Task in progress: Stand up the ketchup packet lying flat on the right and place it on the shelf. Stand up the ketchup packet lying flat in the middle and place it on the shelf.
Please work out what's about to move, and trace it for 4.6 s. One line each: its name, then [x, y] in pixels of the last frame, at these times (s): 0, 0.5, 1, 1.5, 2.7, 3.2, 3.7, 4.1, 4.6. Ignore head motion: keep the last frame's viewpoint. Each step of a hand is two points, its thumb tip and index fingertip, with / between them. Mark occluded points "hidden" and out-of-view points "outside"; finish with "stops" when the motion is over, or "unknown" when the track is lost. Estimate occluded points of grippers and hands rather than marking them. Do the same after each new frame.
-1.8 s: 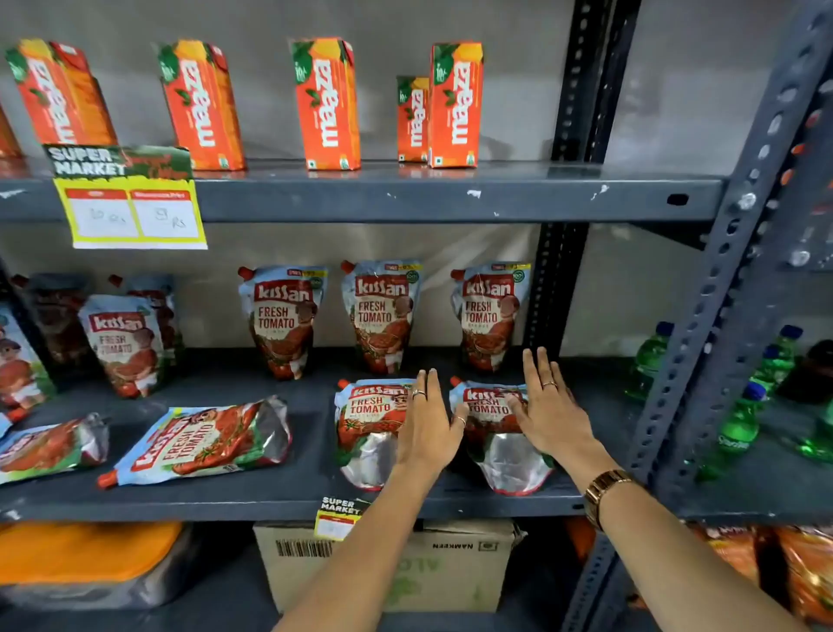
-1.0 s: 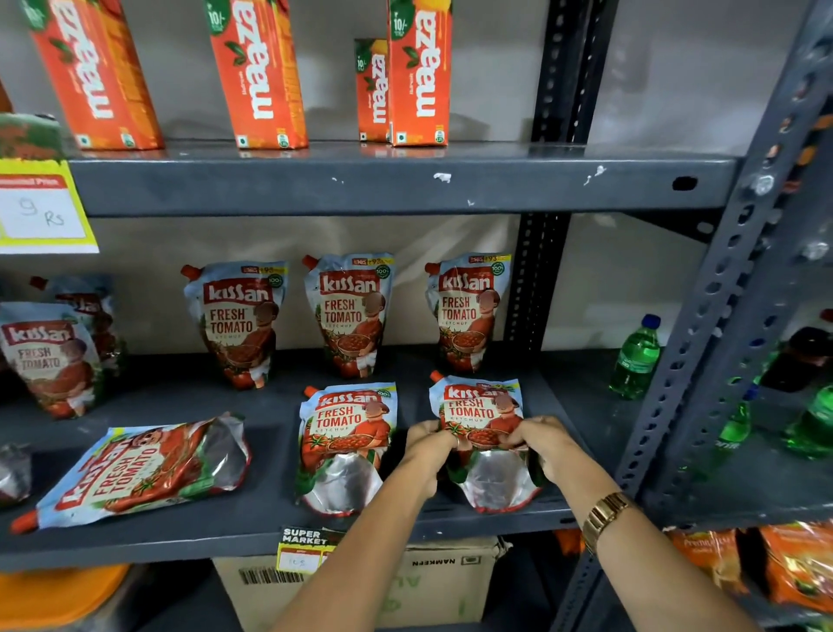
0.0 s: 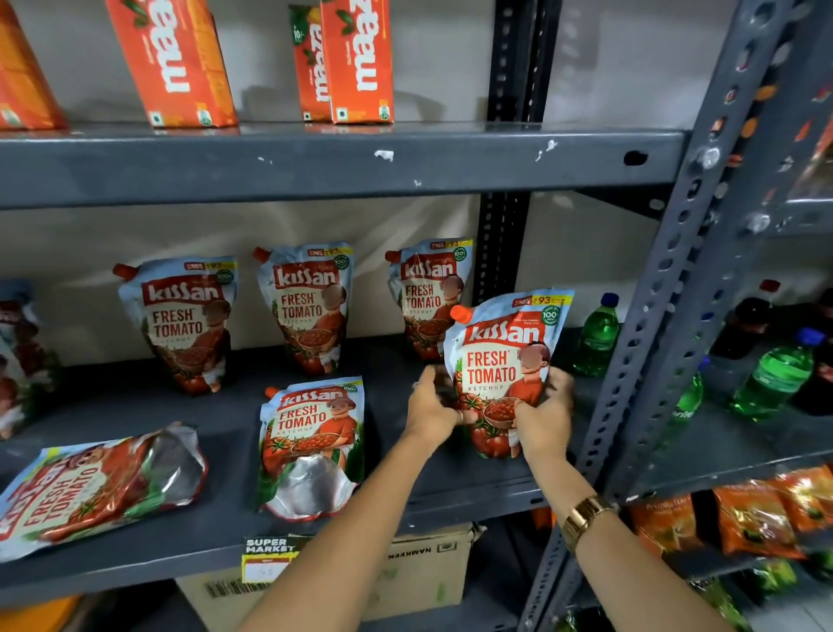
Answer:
large Kissan ketchup pouch: [310, 446] [310, 446] [306, 445] [306, 443] [364, 380] [364, 386] [375, 382] stops
left hand: [476, 417]/[455, 376] [322, 397]/[307, 377] [278, 433]/[258, 435] [288, 464]/[285, 446] [343, 442]/[336, 390] [334, 455]/[323, 400] [199, 413]/[197, 380] [82, 481]/[63, 461] [97, 491]/[37, 528]
right hand: [524, 404]/[541, 373] [436, 404]/[436, 388] [351, 417]/[361, 418] [342, 437]/[346, 429] [384, 406]/[399, 374] [393, 403]/[416, 382] [309, 390]/[314, 376] [211, 409]/[212, 388] [171, 417]/[172, 424]

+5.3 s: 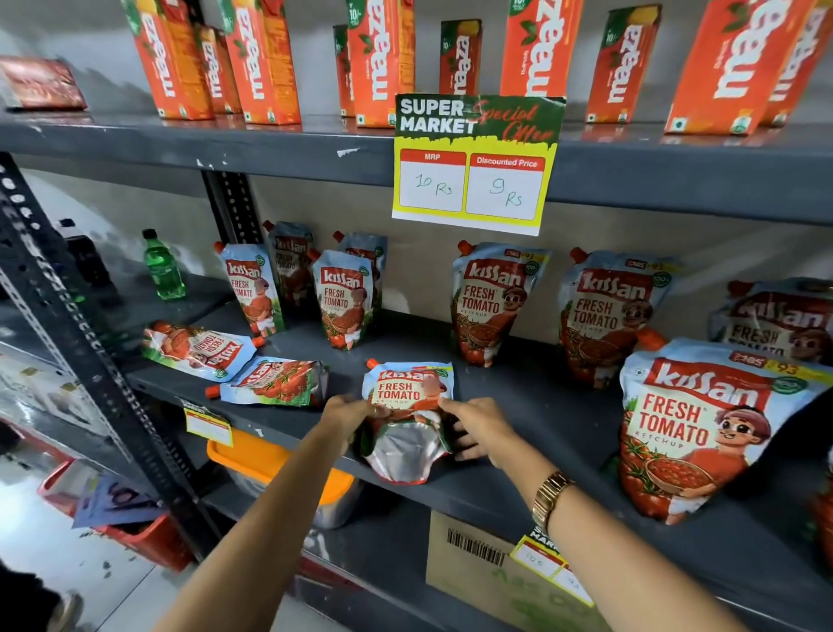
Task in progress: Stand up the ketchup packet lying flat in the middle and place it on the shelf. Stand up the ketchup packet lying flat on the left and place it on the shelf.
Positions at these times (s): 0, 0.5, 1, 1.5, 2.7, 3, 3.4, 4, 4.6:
large Kissan ketchup pouch: [407, 417] [403, 403] [413, 362] [415, 358] [432, 359] stops
small Kissan ketchup pouch: [273, 382] [273, 382] [273, 382] [273, 382] [273, 382] [278, 382] [270, 394] [274, 372] [321, 352]
left hand: [391, 416]/[374, 410] [385, 407]/[383, 394] [381, 383]/[378, 347] [364, 370]/[371, 342] [260, 390]/[256, 393] [266, 388]/[263, 392] [251, 395]/[243, 396] [257, 387]/[250, 371] [289, 378]/[289, 349]
right hand: [435, 403]/[447, 417] [420, 407]/[424, 403] [423, 399]/[435, 369] [427, 374]/[461, 357] [309, 352]/[315, 336] [311, 360]/[311, 362] [292, 378]/[302, 392] [301, 387]/[305, 388] [332, 397]/[336, 390]

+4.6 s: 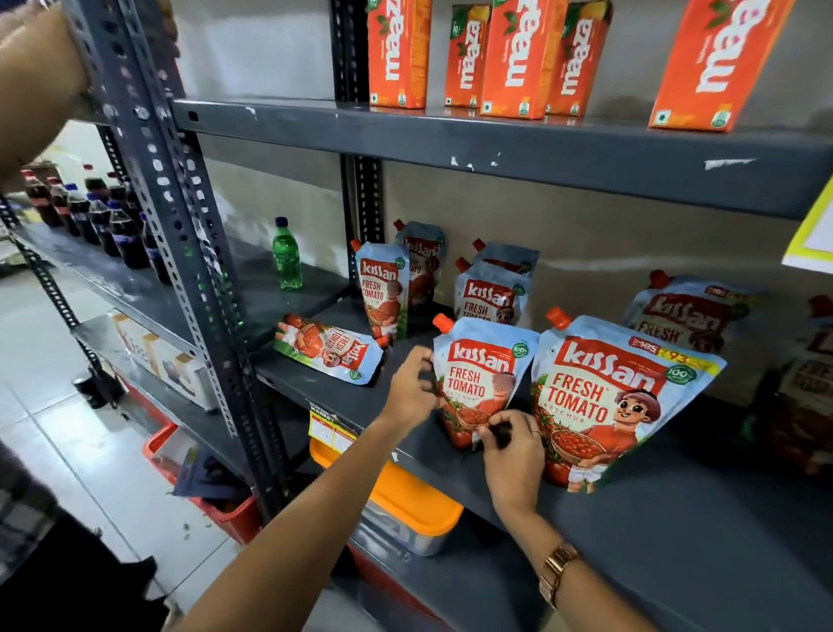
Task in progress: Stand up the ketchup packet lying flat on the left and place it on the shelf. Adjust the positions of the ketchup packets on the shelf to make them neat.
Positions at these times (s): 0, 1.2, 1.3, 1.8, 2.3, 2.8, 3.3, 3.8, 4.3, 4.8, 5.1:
small Kissan ketchup pouch: [328, 348] [327, 346] [330, 347] [336, 360] [338, 368] [327, 331] [363, 336] [366, 335] [366, 335] [338, 323] [339, 324]
left hand: [433, 403]/[437, 371] [293, 342]/[277, 315] [297, 342]/[275, 316] [295, 352]/[264, 337] [308, 371]/[288, 367] [303, 378]/[284, 365] [365, 383]/[345, 390] [333, 366]/[328, 356] [333, 359]/[337, 349] [308, 352]/[315, 345] [311, 356]/[307, 343]
right hand: [481, 433]/[489, 427] [361, 375]/[353, 360] [359, 377]/[352, 358] [371, 373]/[374, 372] [387, 366]/[400, 364] [382, 293]/[375, 288] [390, 287]/[384, 280] [386, 339]/[415, 313] [376, 367]/[388, 357] [346, 355]/[354, 350] [358, 362]/[370, 345]

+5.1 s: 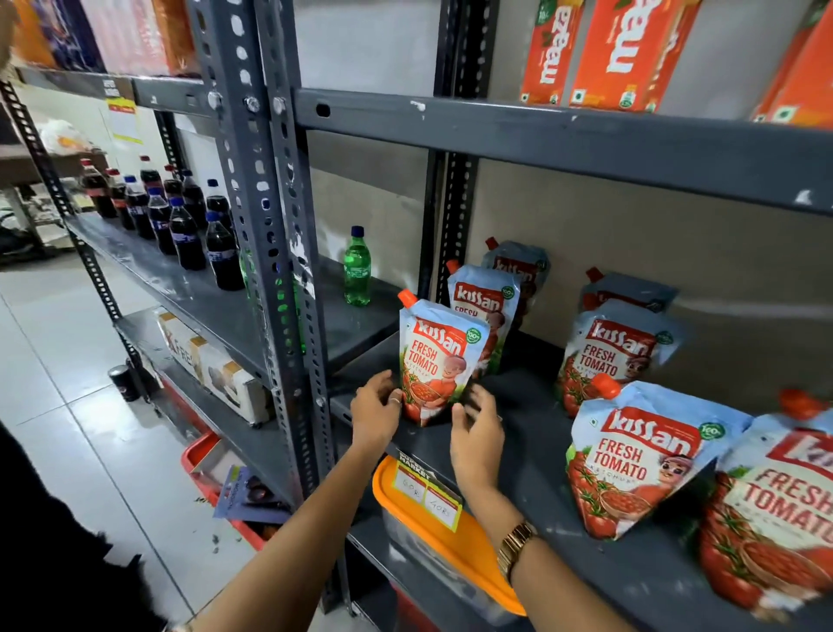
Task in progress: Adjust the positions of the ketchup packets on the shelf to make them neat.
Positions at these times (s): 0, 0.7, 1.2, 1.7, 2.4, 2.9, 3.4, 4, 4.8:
large Kissan ketchup pouch: [774, 511] [774, 511] [774, 511] [774, 511] [774, 511] [786, 499] outside outside outside
small Kissan ketchup pouch: [638, 456] [638, 456] [598, 441] [571, 429] stops
left hand: [396, 393]/[389, 375] [546, 431]/[541, 424] [543, 430]/[556, 443] [521, 422]/[530, 427] [659, 489]/[661, 491] [773, 566]/[713, 501] outside/[776, 559] outside outside
right hand: [459, 408]/[470, 387] [661, 495]/[678, 485] [593, 486]/[619, 476] [566, 478]/[595, 461] [795, 573]/[823, 570] [789, 585]/[814, 563] outside outside outside

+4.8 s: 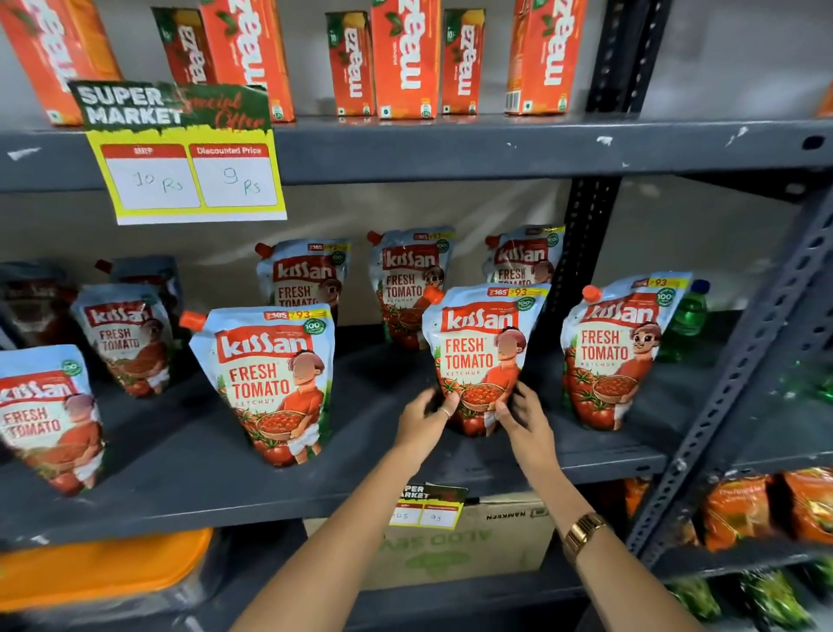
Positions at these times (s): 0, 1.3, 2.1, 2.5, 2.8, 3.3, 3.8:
large Kissan ketchup pouch: [614, 352] [614, 352] [614, 352] [604, 350] [595, 353] [578, 361] [590, 360]
large Kissan ketchup pouch: [478, 358] [445, 372] stops
left hand: [458, 393]/[443, 384] [412, 419]/[407, 412] [556, 389]/[545, 366] [583, 392]/[553, 367] [571, 393]/[547, 380] [551, 404]/[522, 383] [538, 383]/[522, 360]
right hand: [496, 402]/[511, 382] [497, 413]/[502, 397] [604, 404]/[653, 383] [601, 402]/[629, 380] [593, 406]/[616, 385] [574, 418]/[592, 395] [586, 382]/[636, 343]

